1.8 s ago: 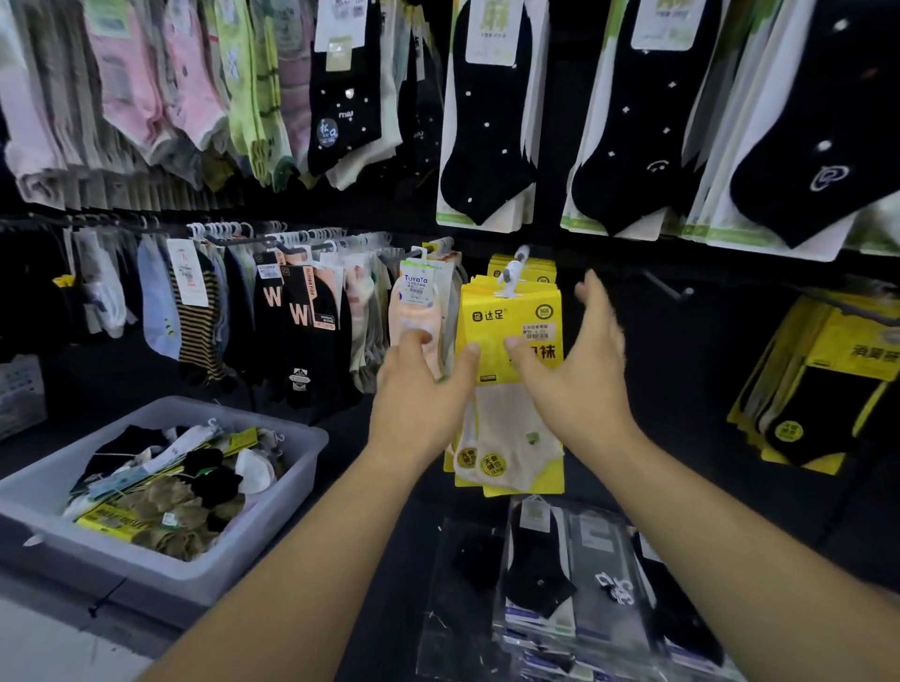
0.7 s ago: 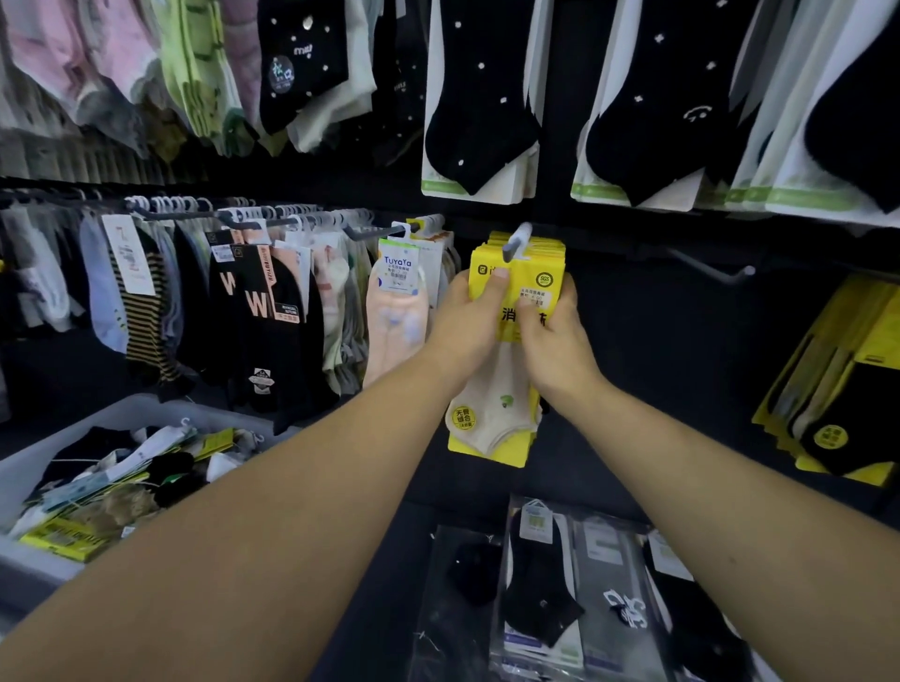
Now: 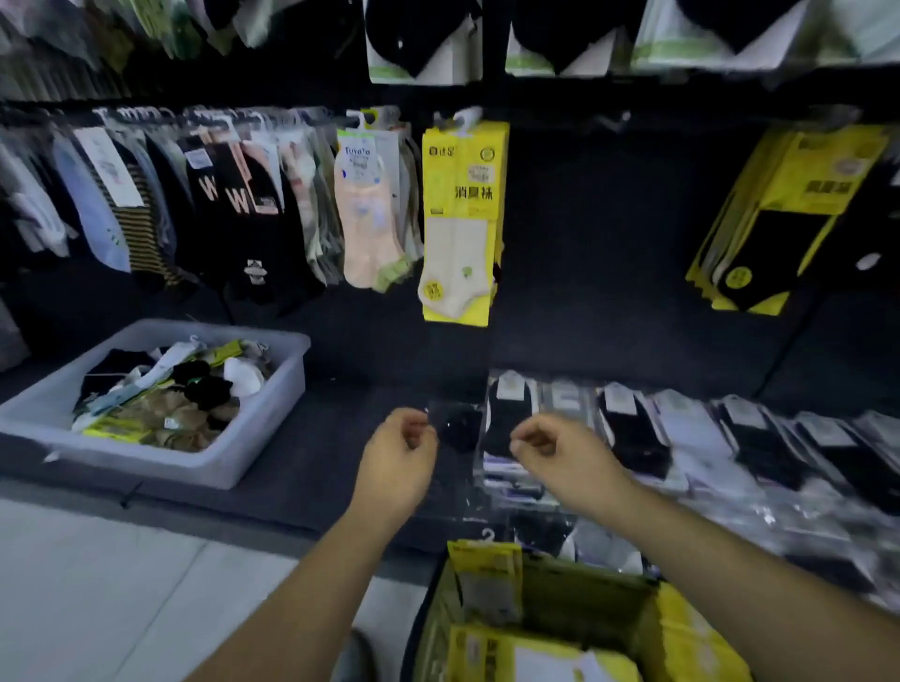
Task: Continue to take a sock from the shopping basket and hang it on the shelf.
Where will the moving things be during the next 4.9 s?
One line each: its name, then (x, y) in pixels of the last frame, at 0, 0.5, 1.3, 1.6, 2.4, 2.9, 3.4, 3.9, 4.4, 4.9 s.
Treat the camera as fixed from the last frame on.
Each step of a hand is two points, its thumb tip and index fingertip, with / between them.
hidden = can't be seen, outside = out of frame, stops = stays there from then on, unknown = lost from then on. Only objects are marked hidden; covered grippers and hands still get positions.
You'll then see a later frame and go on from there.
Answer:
gray sock pack: (487, 579) (487, 579) (466, 573) (424, 623) (413, 675) hidden hidden hidden hidden hidden
white sock pack: (541, 661) (541, 661) (541, 661) (541, 661) (546, 679) outside outside outside outside outside
left hand: (426, 428)/(428, 419) outside (465, 600)/(434, 550) (428, 613)/(425, 598) (397, 636)/(402, 630) (449, 640)/(468, 632) outside/(566, 673) outside outside (605, 670)/(609, 655)
right hand: (511, 447)/(508, 448) outside/(527, 634) (488, 528)/(492, 529) (507, 589)/(509, 574) (537, 632)/(547, 622) (498, 657)/(508, 649) outside outside outside (813, 639)/(793, 609)

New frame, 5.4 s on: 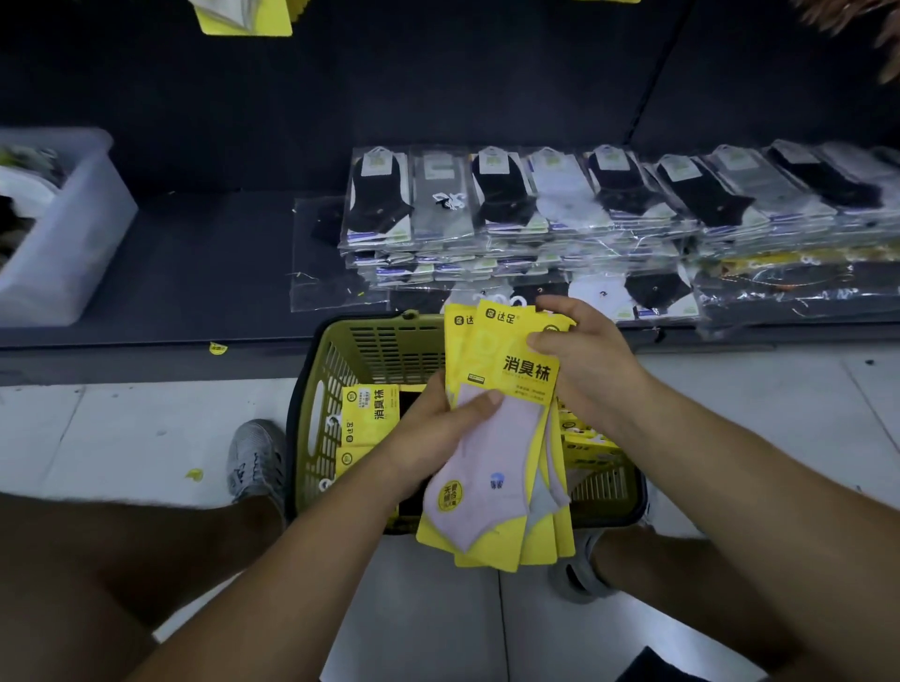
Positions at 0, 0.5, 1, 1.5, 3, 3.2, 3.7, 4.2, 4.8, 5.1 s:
lilac sock pack: (495, 436) (456, 432) (460, 428) (454, 375) hidden hidden hidden hidden outside outside
cream sock pack: hidden (576, 462) (596, 441) (607, 345) outside outside outside outside hidden hidden
black sock pack with yellow emblem: hidden hidden (563, 407) (524, 314) (111, 8) (88, 10) (114, 3) outside outside outside
gray sock pack: (541, 499) (506, 477) (509, 477) hidden hidden hidden hidden hidden hidden hidden
left hand: (498, 391)/(487, 370) (452, 393)/(447, 375) (460, 389)/(451, 372) (461, 334)/(443, 311) outside outside outside outside outside outside
right hand: (524, 341)/(530, 302) (608, 457)/(612, 438) (611, 414)/(620, 405) (606, 195)/(587, 201) outside outside outside outside outside outside

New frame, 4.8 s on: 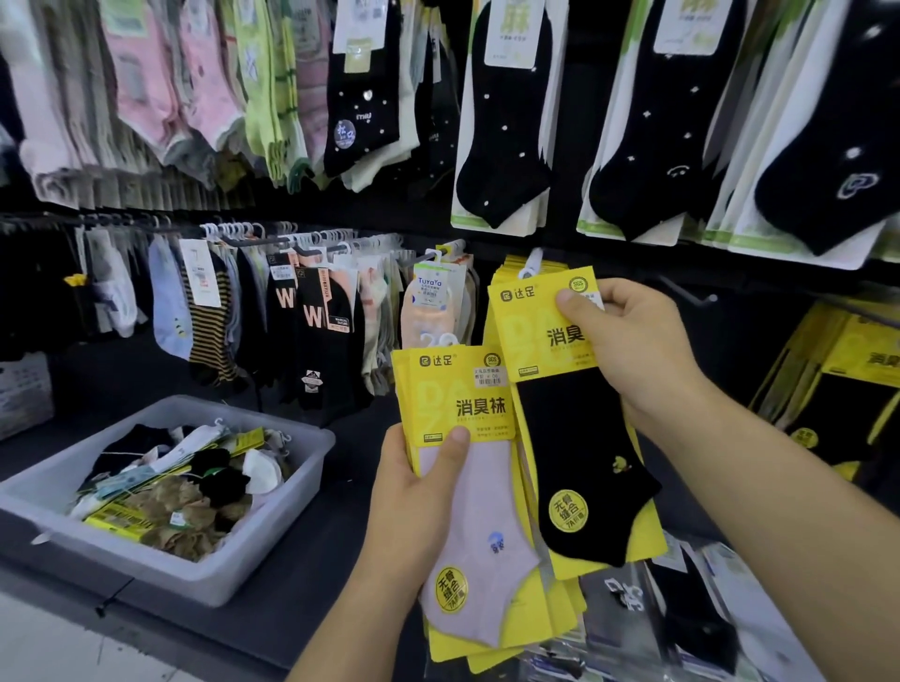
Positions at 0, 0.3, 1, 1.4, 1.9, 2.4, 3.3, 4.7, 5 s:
white sock pack: hidden hidden hidden hidden hidden hidden (430, 603) (395, 588) (412, 595)
lilac sock pack: (474, 499) (467, 503) (471, 495) (510, 502) (563, 421) (545, 410) (525, 329) hidden hidden
black sock pack with yellow emblem: (577, 419) (589, 428) (530, 361) (526, 320) hidden hidden hidden hidden hidden
gray sock pack: hidden hidden (540, 548) (504, 528) (465, 507) (458, 511) (499, 511) (516, 378) (523, 333)
lilac sock pack: hidden hidden hidden hidden hidden hidden hidden (447, 512) (466, 514)
left hand: (462, 430)/(447, 423) (457, 434)/(440, 426) (457, 428)/(444, 422) (469, 418)/(462, 410) (432, 419)/(436, 413) (426, 422)/(428, 418) (464, 427)/(445, 420) (429, 424)/(418, 418) (454, 428)/(433, 419)
right hand: (564, 289)/(559, 292) (562, 291)/(559, 295) (541, 315)/(559, 342) (508, 367)/(524, 380) (559, 284)/(567, 296) (550, 298)/(565, 313) (497, 375)/(513, 389) (552, 329)/(568, 344) (467, 392)/(490, 405)

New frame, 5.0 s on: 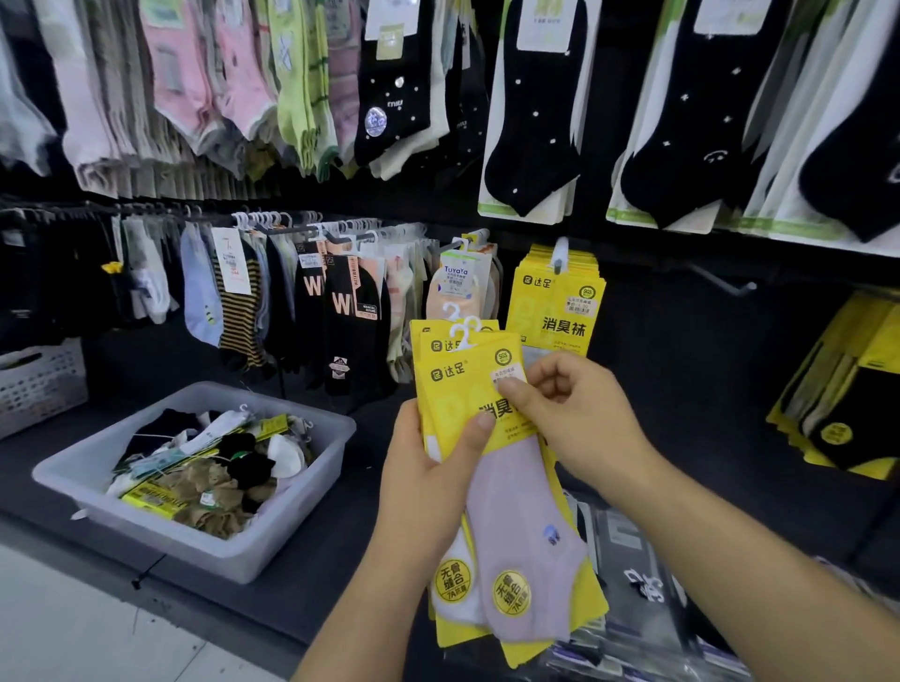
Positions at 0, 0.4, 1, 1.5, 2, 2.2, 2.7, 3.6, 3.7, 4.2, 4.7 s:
white sock pack: (453, 570) (474, 479) (482, 480) (487, 483) (518, 490) (528, 493) (530, 493) (547, 391) stops
lilac sock pack: (509, 492) (575, 419) (569, 386) (562, 313) (562, 313) (562, 313) (562, 313) hidden hidden hidden hidden
plain black sock pack: hidden hidden hidden hidden (444, 386) (454, 393) (471, 399) (462, 482) (472, 485) (527, 464) (576, 398)
left hand: (486, 413)/(463, 405) (452, 401)/(453, 399) (455, 403)/(454, 403) (481, 403)/(472, 402) (481, 400)/(473, 402) (483, 412)/(476, 406) (497, 419)/(486, 407) (453, 412)/(449, 402) (467, 414)/(462, 404) (443, 403)/(461, 403) (422, 401)/(438, 404)
right hand: (497, 379)/(520, 392) (596, 312)/(602, 328) (596, 307)/(605, 317) (509, 372)/(530, 388) (544, 381)/(554, 396) (556, 361)/(567, 349) (547, 341)/(545, 348) (568, 294)/(581, 307) (512, 341)/(539, 362) (554, 351)/(551, 360) (594, 297)/(593, 304)

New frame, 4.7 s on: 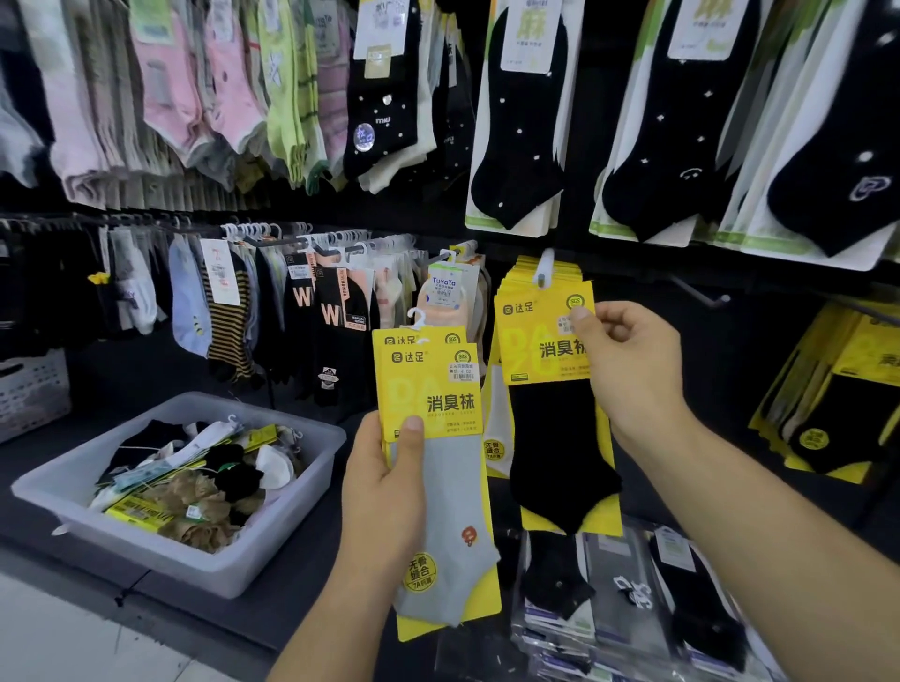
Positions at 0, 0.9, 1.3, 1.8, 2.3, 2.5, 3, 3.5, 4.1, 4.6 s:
gray sock pack: (439, 485) (515, 462) (518, 469) (532, 429) (534, 410) (531, 393) hidden hidden hidden hidden
plain black sock pack: (558, 408) (531, 311) (531, 311) hidden hidden hidden hidden hidden hidden hidden
lilac sock pack: hidden (435, 448) (449, 443) (453, 450) (429, 458) (441, 457) (519, 432) (516, 423) (520, 404) (518, 397)
left hand: (409, 411)/(426, 414) (471, 426)/(460, 415) (485, 442)/(472, 421) (479, 435)/(465, 416) (421, 426)/(416, 417) (434, 427)/(433, 413) (511, 408)/(524, 390) (507, 392)/(514, 382) (521, 322)/(525, 314) (525, 306)/(528, 302)
right hand: (577, 308)/(576, 315) (549, 345)/(552, 354) (529, 329)/(533, 337) (558, 278)/(555, 286) (553, 277)/(536, 281) (567, 293)/(563, 274) (584, 329)/(594, 322) (570, 310)/(591, 304) (542, 344)/(578, 306) (552, 322)/(570, 288)

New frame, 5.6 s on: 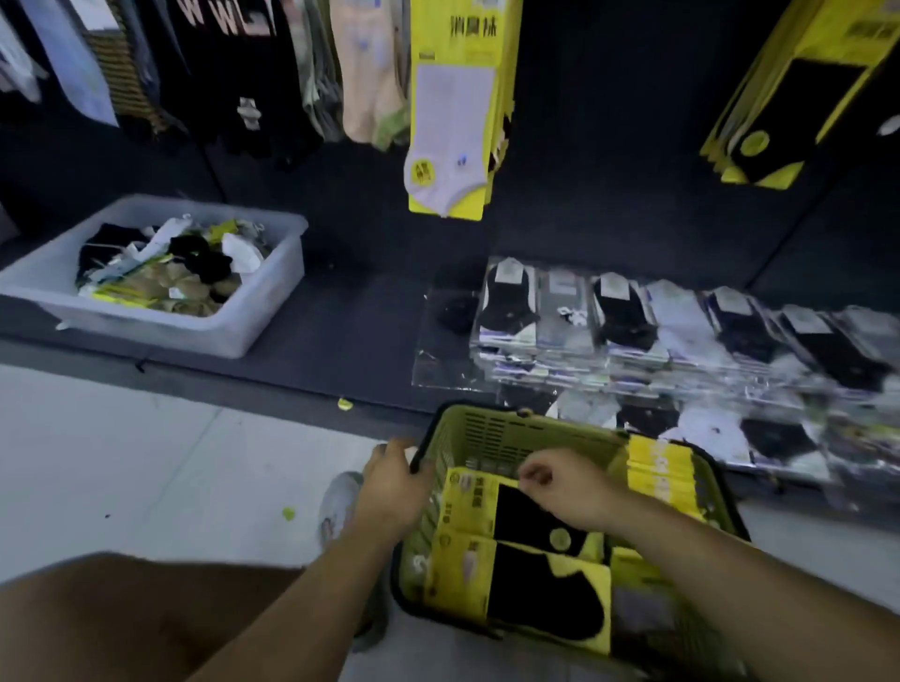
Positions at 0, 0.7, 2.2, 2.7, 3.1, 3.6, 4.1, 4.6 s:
plain black sock pack: (520, 591) (510, 592) (403, 517) (392, 469) hidden hidden hidden hidden
black sock pack with yellow emblem: hidden hidden (522, 565) (450, 518) (398, 512) (405, 521) (424, 515) hidden
bunch of sock packs with lilac front: hidden hidden (508, 607) (508, 607) (520, 597) (526, 588) (490, 491) (472, 305)
left hand: (427, 457)/(415, 454) (436, 534)/(401, 483) (397, 493)/(401, 480) (438, 482)/(432, 477) (399, 489)/(398, 471) (406, 498)/(403, 481) (418, 463)/(434, 459) (428, 243)/(426, 243)
right hand: (518, 485)/(515, 488) (494, 562)/(494, 544) (511, 533)/(517, 529) (460, 486)/(473, 484) (509, 561)/(511, 545) (500, 556)/(511, 558) (499, 450)/(496, 453) (479, 224)/(514, 246)

